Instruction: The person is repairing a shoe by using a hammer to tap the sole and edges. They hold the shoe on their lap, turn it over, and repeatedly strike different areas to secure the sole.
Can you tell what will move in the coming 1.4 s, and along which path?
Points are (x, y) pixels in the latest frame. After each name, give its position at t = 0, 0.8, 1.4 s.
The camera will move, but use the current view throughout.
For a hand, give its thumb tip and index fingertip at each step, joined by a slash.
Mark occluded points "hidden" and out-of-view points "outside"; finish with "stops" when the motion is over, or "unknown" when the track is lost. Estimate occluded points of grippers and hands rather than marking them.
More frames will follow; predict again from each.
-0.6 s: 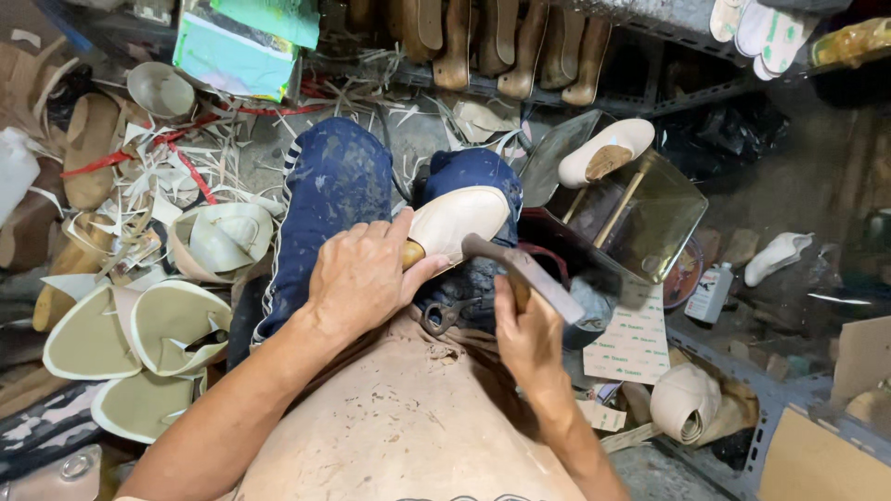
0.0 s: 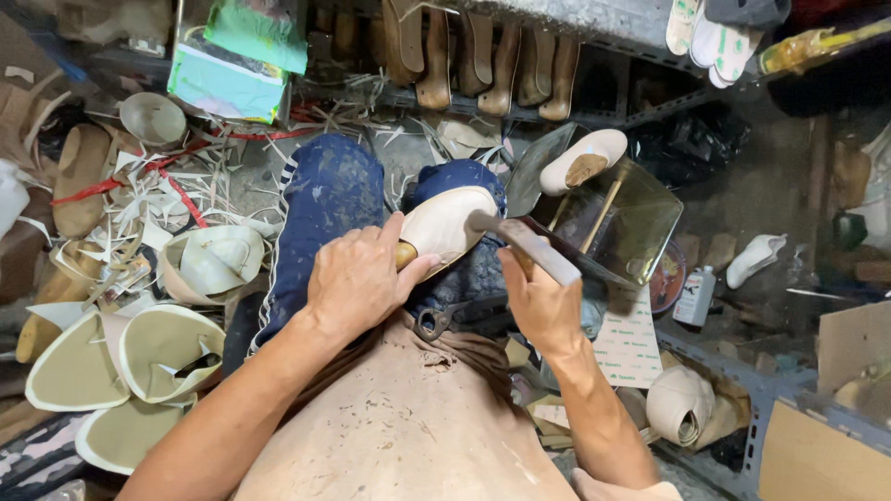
beige slip-on shoe on a wooden last: (439, 230) (405, 235) (400, 239)
wooden-handled cobbler's hammer: (525, 255) outside outside
left hand: (433, 261)/(399, 220) (401, 272)/(396, 237) (365, 196)/(426, 198)
right hand: (501, 243)/(507, 250) outside (481, 333)/(493, 317)

